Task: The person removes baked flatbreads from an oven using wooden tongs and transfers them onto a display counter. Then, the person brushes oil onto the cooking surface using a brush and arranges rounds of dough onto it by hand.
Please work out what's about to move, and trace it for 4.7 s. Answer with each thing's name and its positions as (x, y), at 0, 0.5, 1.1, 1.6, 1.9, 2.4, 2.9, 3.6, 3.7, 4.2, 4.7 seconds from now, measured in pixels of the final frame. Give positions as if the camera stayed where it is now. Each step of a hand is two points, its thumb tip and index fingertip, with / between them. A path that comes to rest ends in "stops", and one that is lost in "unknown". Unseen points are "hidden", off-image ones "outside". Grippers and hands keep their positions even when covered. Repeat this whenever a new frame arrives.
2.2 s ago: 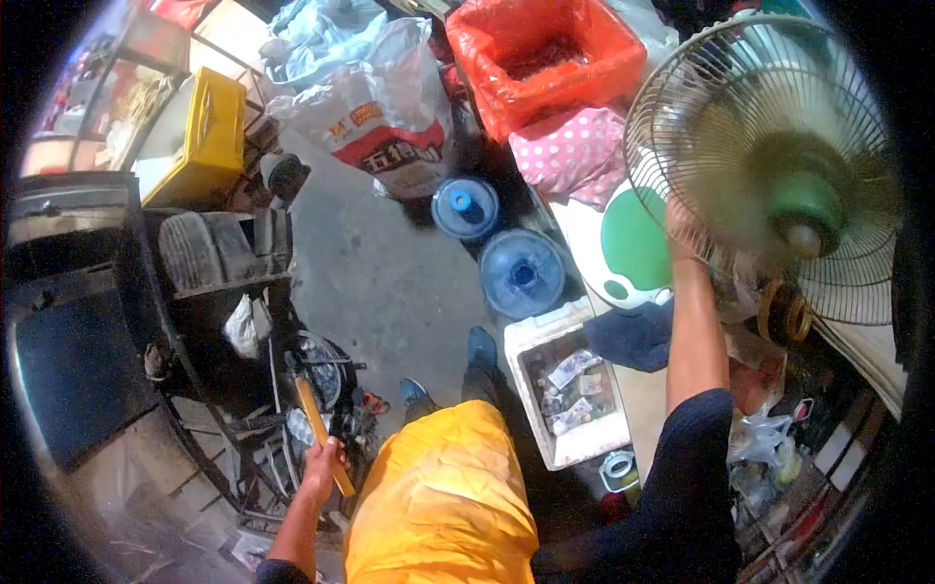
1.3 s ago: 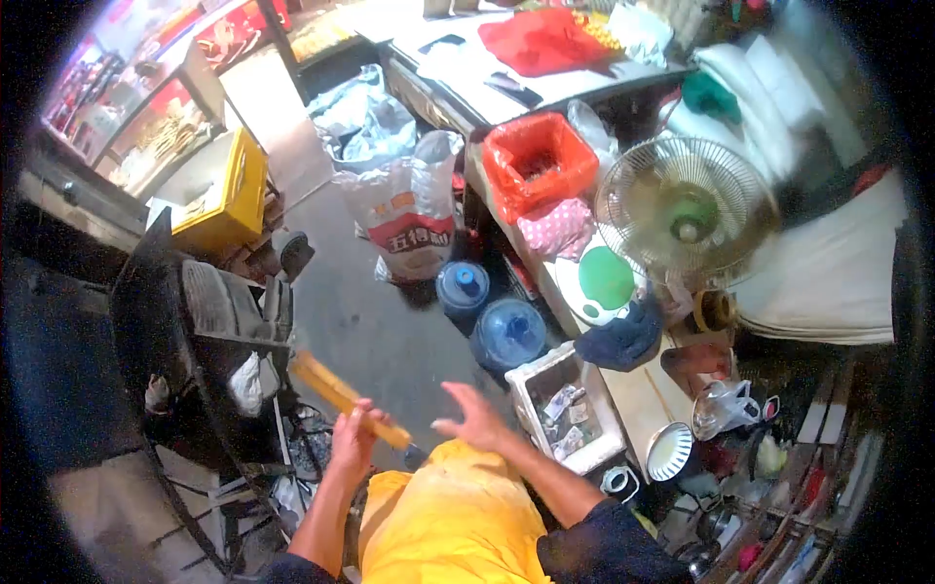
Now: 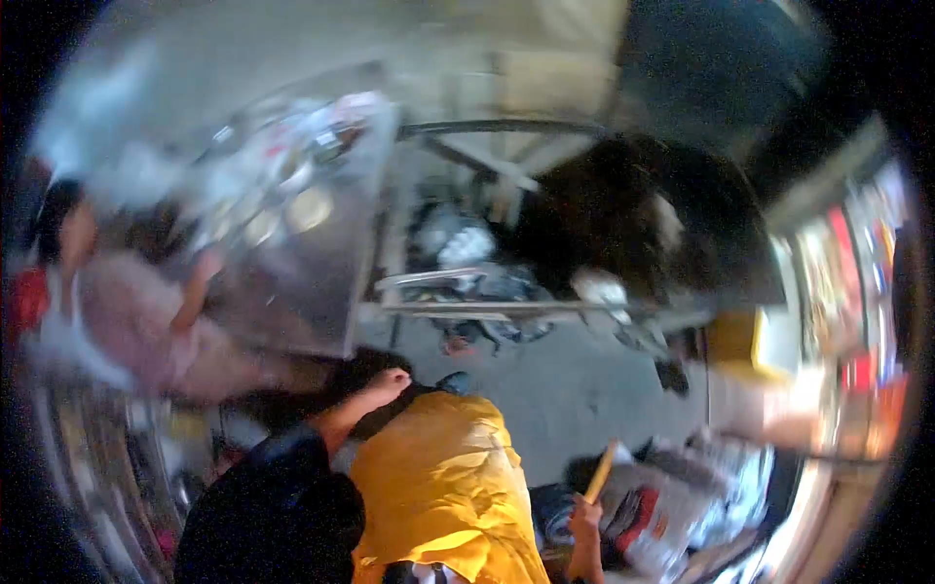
wooden tongs: (599, 476) (524, 383) (556, 426) (621, 465) (618, 467) (587, 420) (421, 266) (334, 240) (318, 238) (327, 235) (329, 237)
long-handled metal scoop: hidden hidden hidden (528, 331) (528, 331) (528, 331) (528, 331) (528, 331) (528, 331) (535, 328) (539, 309)
left hand: (408, 380)/(407, 382) (373, 444)/(371, 443) (391, 388)/(391, 389) (463, 412)/(460, 412) (480, 416)/(478, 411) (515, 391)/(517, 389) (421, 308)/(427, 313) (337, 279)/(334, 276) (321, 284)/(316, 282) (330, 283)/(324, 274) (333, 281)/(326, 278)
right hand: (577, 497)/(580, 498) (541, 411)/(540, 416) (545, 453)/(560, 453) (613, 496)/(616, 489) (614, 495)/(615, 487) (596, 450)/(594, 443) (473, 390)/(476, 380) (523, 345)/(531, 346) (523, 340)/(530, 341) (521, 342)/(527, 345) (519, 331)/(523, 335)

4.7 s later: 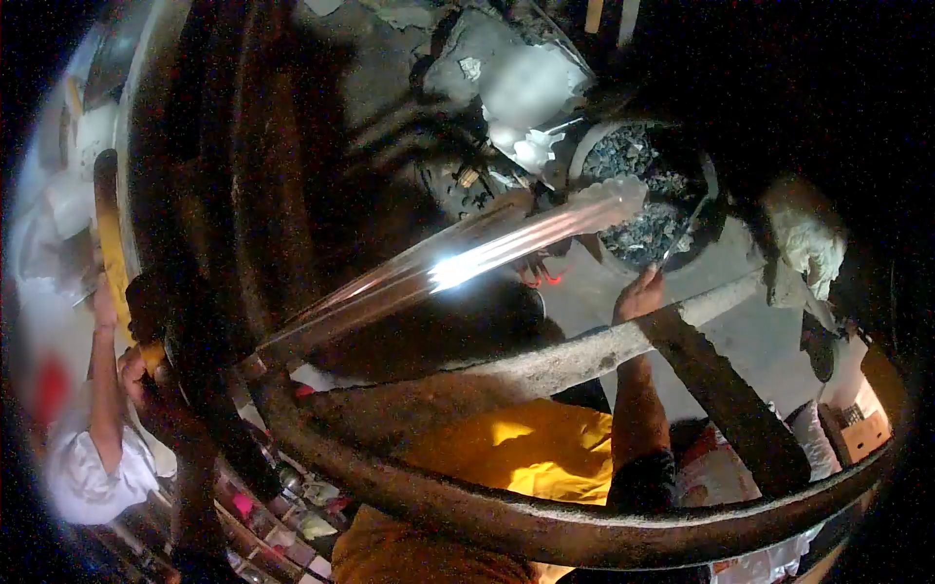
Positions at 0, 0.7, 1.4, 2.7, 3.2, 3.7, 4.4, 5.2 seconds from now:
wooden tongs: (115, 269) (120, 266) (121, 258) (117, 273) (116, 257) (125, 259) (115, 294) hidden
long-handled metal scoop: (687, 226) (641, 243) (650, 231) (637, 263) (637, 263) hidden hidden hidden
left hand: (159, 369)/(154, 356) (162, 364)/(156, 349) (163, 359)/(160, 343) (168, 372)/(162, 361) (157, 357)/(149, 342) (180, 347)/(172, 332) (147, 353)/(141, 343) unknown
right hand: (645, 266)/(651, 268) (636, 282)/(642, 285) (630, 275)/(637, 277) (642, 342)/(648, 339) (640, 351)/(645, 347) (625, 357)/(632, 352) (575, 448)/(577, 435) unknown

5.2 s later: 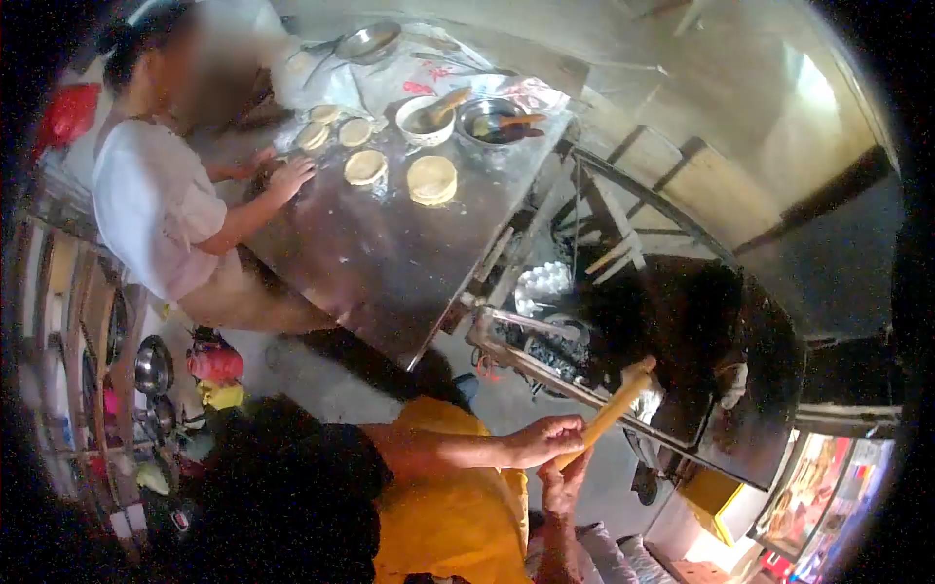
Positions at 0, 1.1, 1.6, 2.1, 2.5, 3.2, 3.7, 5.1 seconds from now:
wooden tongs: (602, 419) (634, 541) (694, 505) (701, 465) (716, 457) (728, 467) (735, 497) (774, 415)
grayish rag: (732, 380) (732, 380) (738, 376) (722, 373) (700, 360) (624, 304) hidden hidden
black metal oven lid: (755, 394) (755, 394) (755, 394) (761, 394) (746, 384) (694, 351) (690, 339) (690, 339)
round baked flatbread: hidden hidden hidden hidden hidden (764, 423) (764, 423) (772, 389)
left hand: (587, 443)/(586, 443) (669, 458)/(665, 457) (751, 404)/(762, 398) (746, 394)/(745, 390) (725, 383)/(724, 380) (662, 331)/(655, 322) (531, 390)/(526, 384) (595, 492)/(593, 489)
right hand: (549, 458)/(580, 435) (624, 556)/(615, 556) (680, 517)/(681, 519) (691, 481)/(685, 489) (707, 476)/(704, 482) (716, 492)/(710, 491) (725, 517)/(720, 518) (773, 429)/(775, 431)

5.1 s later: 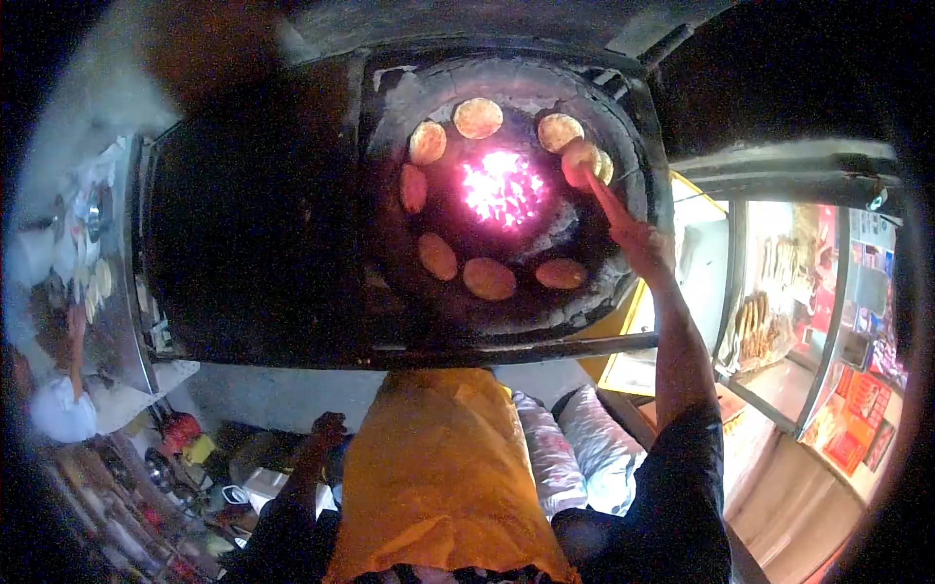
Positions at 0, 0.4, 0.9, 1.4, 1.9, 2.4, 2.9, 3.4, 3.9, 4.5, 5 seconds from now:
wooden tongs: (609, 206) (613, 212) (599, 198) (652, 285) (763, 365) (759, 347) (665, 341) (622, 182) (588, 171) (760, 358) (765, 330)
round baked flatbread: (580, 162) (567, 162) (560, 161) (637, 208) (784, 333) (772, 313) stops
round baked flatbread: (600, 168) (600, 168) (579, 160) (632, 224) (788, 333) (779, 312) stops
round baked flatbread: (560, 133) (560, 133) (560, 133) (560, 133) (560, 133) (560, 133) (560, 133) (560, 133) (549, 135) (779, 317) (786, 310)
left hand: (336, 419)/(340, 415) (333, 407)/(343, 404) (341, 415)/(342, 411) (366, 390)/(375, 386) (486, 425)/(484, 423) (484, 449)/(482, 451) (433, 417)/(431, 413) (377, 427)/(381, 424) (376, 438)/(382, 433) (462, 409)/(456, 406) (494, 438)/(489, 437)
right hand: (615, 233)/(634, 231) (626, 246)/(638, 227) (596, 210)/(603, 192) (655, 313)/(643, 315) (770, 362)/(759, 359) (776, 339)/(764, 331) (673, 386)/(674, 366) (631, 205)/(650, 201) (630, 164)/(615, 153) (756, 367)/(743, 370) (776, 324)/(767, 318)

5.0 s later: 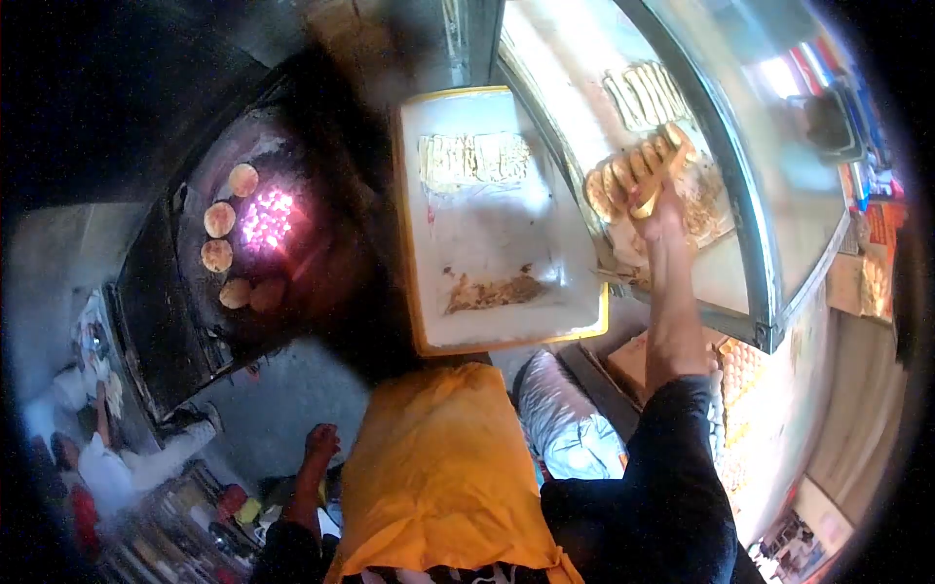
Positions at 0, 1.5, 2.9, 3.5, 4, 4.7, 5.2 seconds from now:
wooden tongs: (650, 187) (248, 179) (658, 169) (315, 316) (293, 325) (202, 312) (191, 302)
round baked flatbread: (243, 180) (238, 188) (688, 137) hidden hidden hidden hidden
left hand: (329, 426)/(334, 426) (298, 457)/(303, 453) (346, 447)/(350, 445) (302, 409)/(306, 406) (276, 427)/(283, 424) (262, 437)/(269, 431) (263, 437)/(268, 434)
right hand: (661, 168)/(645, 169) (251, 181)/(264, 179) (673, 147)/(657, 142) (326, 379)/(341, 339) (320, 368)/(320, 358) (202, 295)/(199, 313) (192, 310)/(199, 318)

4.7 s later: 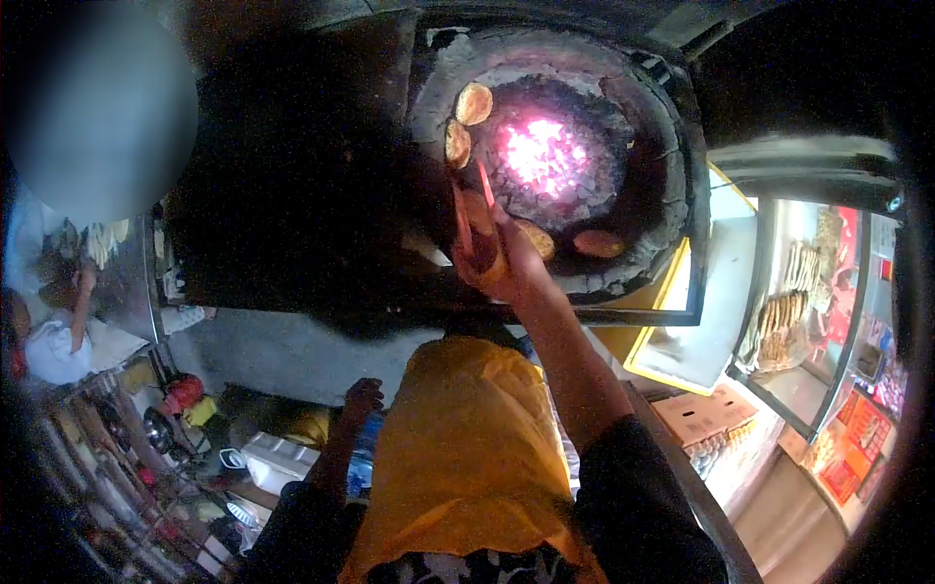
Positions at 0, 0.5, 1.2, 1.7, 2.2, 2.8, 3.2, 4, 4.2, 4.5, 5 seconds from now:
wooden tongs: (478, 226) (489, 206) (708, 406) (741, 407) (753, 391) (791, 354) (796, 320) (792, 318) (738, 361) (588, 345) (475, 174)
round baked flatbread: (457, 143) (479, 140) (718, 296) (760, 342) (772, 335) (809, 326) (808, 311) hidden hidden hidden hidden
left hand: (370, 388)/(377, 381) (389, 394)/(391, 389) (722, 300)/(722, 302) (617, 397)/(611, 388) (538, 411)/(531, 407) (553, 411)/(544, 406) (495, 438)/(486, 437) (523, 426)/(513, 428) (488, 412)/(480, 410) (416, 380)/(413, 376) (330, 375)/(342, 377)
right hand: (501, 205)/(465, 221) (498, 223)/(479, 234) (695, 445)/(682, 434) (735, 422)/(724, 419) (752, 401)/(740, 398) (795, 353)/(789, 347) (805, 318)/(798, 308) (790, 328)/(775, 329) (743, 386)/(725, 375) (603, 385)/(576, 396) (499, 157)/(465, 166)

